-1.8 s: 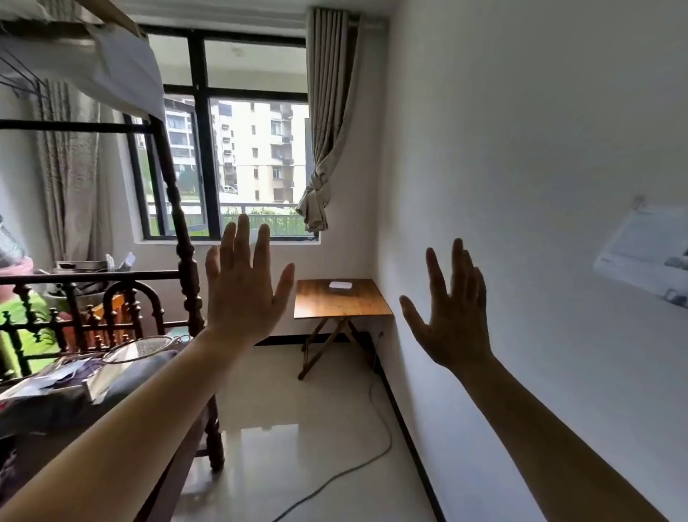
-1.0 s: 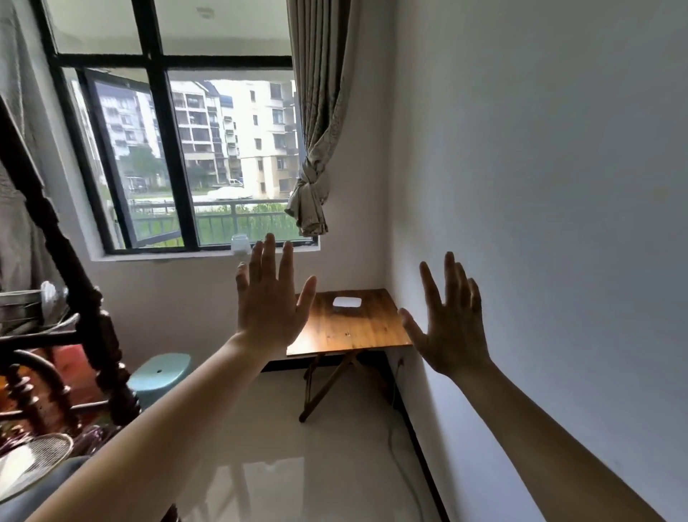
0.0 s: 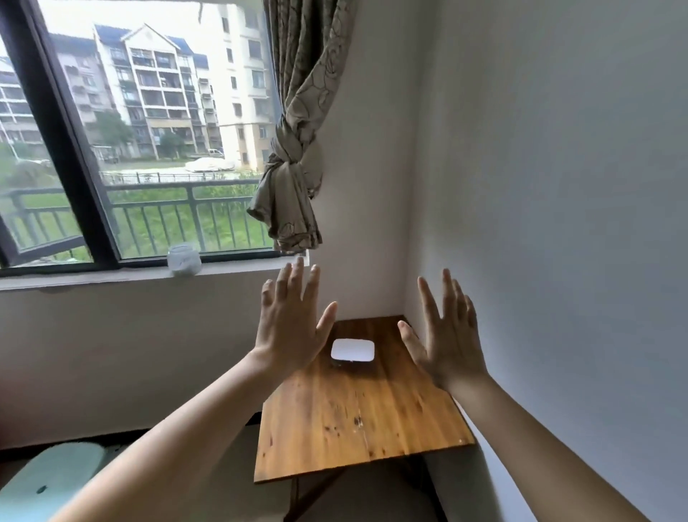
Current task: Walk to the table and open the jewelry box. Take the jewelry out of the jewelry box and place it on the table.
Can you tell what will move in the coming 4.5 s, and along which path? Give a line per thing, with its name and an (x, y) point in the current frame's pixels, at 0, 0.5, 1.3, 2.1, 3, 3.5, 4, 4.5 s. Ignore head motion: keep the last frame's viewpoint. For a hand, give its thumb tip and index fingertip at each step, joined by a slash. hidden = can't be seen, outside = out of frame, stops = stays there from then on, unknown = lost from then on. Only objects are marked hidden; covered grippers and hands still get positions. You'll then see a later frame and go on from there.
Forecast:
clear jewelry box with white lid: (353, 352) (353, 352) (353, 352) (352, 344) (346, 332) (351, 340) (348, 333) (344, 327)
left hand: (333, 302)/(313, 266) (314, 271)/(300, 254) (301, 298)/(302, 291) (342, 340)/(340, 338) (336, 323)/(343, 332) (333, 349)/(343, 341) stops
right hand: (401, 322)/(422, 277) (361, 277)/(374, 254) (329, 313)/(348, 301) (362, 355)/(377, 353) (342, 351)/(362, 353) (384, 346)/(392, 351) (355, 353)/(359, 353) (356, 362)/(355, 360)

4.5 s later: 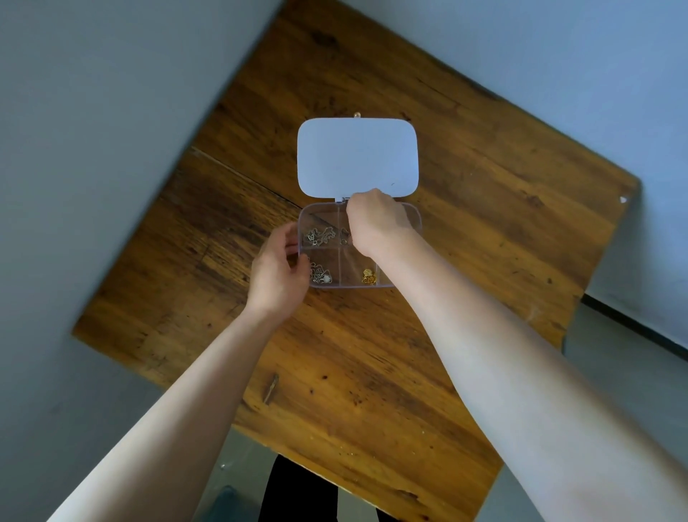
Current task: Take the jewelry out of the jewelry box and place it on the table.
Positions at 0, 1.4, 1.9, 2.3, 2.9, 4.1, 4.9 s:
clear jewelry box with white lid: (344, 221) (426, 218) (426, 218) (426, 218) (426, 218) (345, 213) (330, 209)
thin silver necklace with round pendant: hidden (535, 197) (476, 236) (479, 243) (484, 244) (515, 265) (515, 265)
silver link chain: (319, 235) hidden (321, 229) (356, 211) (555, 131) (439, 228) (439, 228)
small rose-gold chain: (399, 230) (399, 230) (399, 230) (399, 230) (399, 230) hidden (459, 219)
left hand: (303, 255)/(296, 222) (304, 227)/(313, 224) (295, 224)/(303, 222) (358, 209)/(359, 196) (550, 135)/(554, 116) (309, 256)/(302, 237) (309, 268)/(310, 264)
right hand: (370, 228)/(361, 223) (532, 181)/(527, 186) (471, 255)/(475, 239) (503, 262)/(498, 255) (496, 270)/(500, 258) (391, 222)/(385, 214) (456, 222)/(460, 209)

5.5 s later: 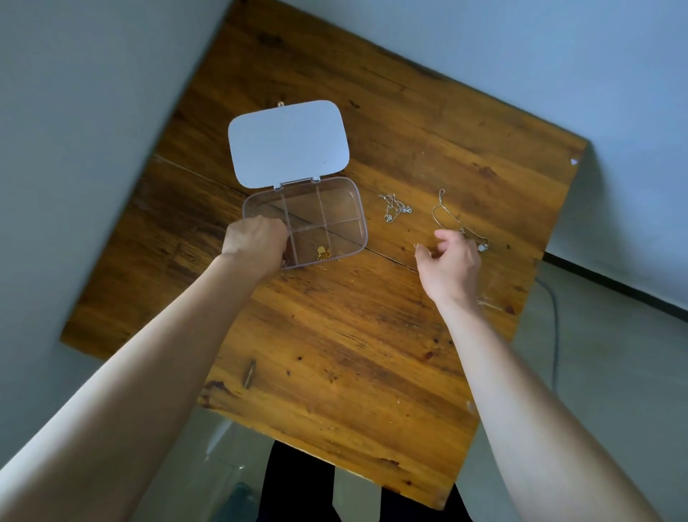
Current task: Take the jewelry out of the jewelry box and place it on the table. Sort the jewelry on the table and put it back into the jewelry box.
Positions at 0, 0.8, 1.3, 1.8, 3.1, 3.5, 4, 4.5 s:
silver chain with white charm: hidden hidden hidden (239, 230) (278, 316) (294, 313) (374, 293) (368, 312)
gold necklace with red pendant: (323, 253) (323, 253) (314, 250) (304, 246) (311, 256) (423, 278) (414, 322) (412, 321)
left hand: (275, 256)/(273, 252) (254, 241)/(256, 242) (241, 245)/(246, 240) (239, 234)/(240, 225) (289, 321)/(276, 298) (295, 315)/(295, 309) (372, 299)/(369, 291) (352, 332)/(333, 313)
right hand: (421, 243)/(436, 232) (320, 230)/(309, 231) (299, 230)/(288, 232) (310, 240)/(306, 240) (321, 250)/(319, 256) (445, 258)/(437, 260) (433, 310)/(429, 308) (436, 335)/(436, 320)

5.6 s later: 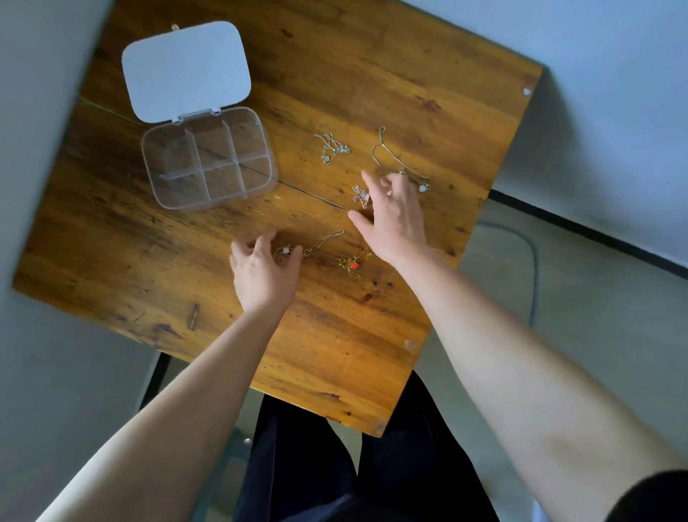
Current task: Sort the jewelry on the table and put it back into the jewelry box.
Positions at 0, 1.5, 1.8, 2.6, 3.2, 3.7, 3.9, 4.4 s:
thin silver necklace with round pendant: (396, 164) (396, 164) (396, 164) (396, 164) (396, 164) (383, 167) (383, 175) (386, 179)
small rose-gold chain: (361, 196) (361, 213) (265, 140) (206, 146) stops
silver chain with white charm: (299, 251) (237, 173) (160, 152) (180, 161) stops
left hand: (296, 248)/(275, 234) (235, 178)/(230, 173) (151, 148)/(145, 143) (158, 163)/(154, 159) (248, 161)/(240, 142) (289, 216)/(282, 177) (293, 203)/(286, 165) (323, 167)/(344, 136)
right hand: (353, 212)/(369, 173) (363, 216)/(364, 217) (276, 147)/(278, 139) (213, 150)/(208, 142) (369, 169)/(421, 155) (386, 187)/(390, 188) (390, 196)/(388, 198) (396, 194)/(401, 183)

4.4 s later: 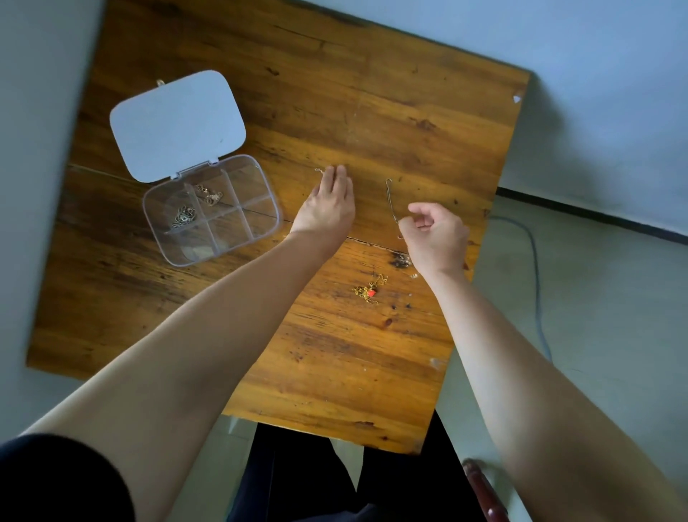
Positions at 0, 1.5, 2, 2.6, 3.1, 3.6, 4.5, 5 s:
thin silver necklace with round pendant: (392, 206) (190, 222) (224, 242) (233, 242) stops
silver link chain: (321, 172) (184, 249) (191, 252) stops
gold necklace with red pendant: (370, 291) hidden hidden hidden (369, 286) (418, 177) (433, 139) (433, 139)
left hand: (327, 201)/(344, 167) (181, 249)/(158, 232) (173, 253)/(166, 246) (228, 296)/(225, 292) (275, 304)/(271, 279) (323, 254)/(322, 216) (172, 162)/(150, 142) (123, 160)/(112, 142)
right hand: (405, 219)/(407, 207) (176, 206)/(167, 193) (233, 231)/(228, 224) (336, 263)/(361, 237) (372, 291)/(380, 280) (420, 179)/(426, 168) (299, 135)/(291, 126) (237, 130)/(239, 109)

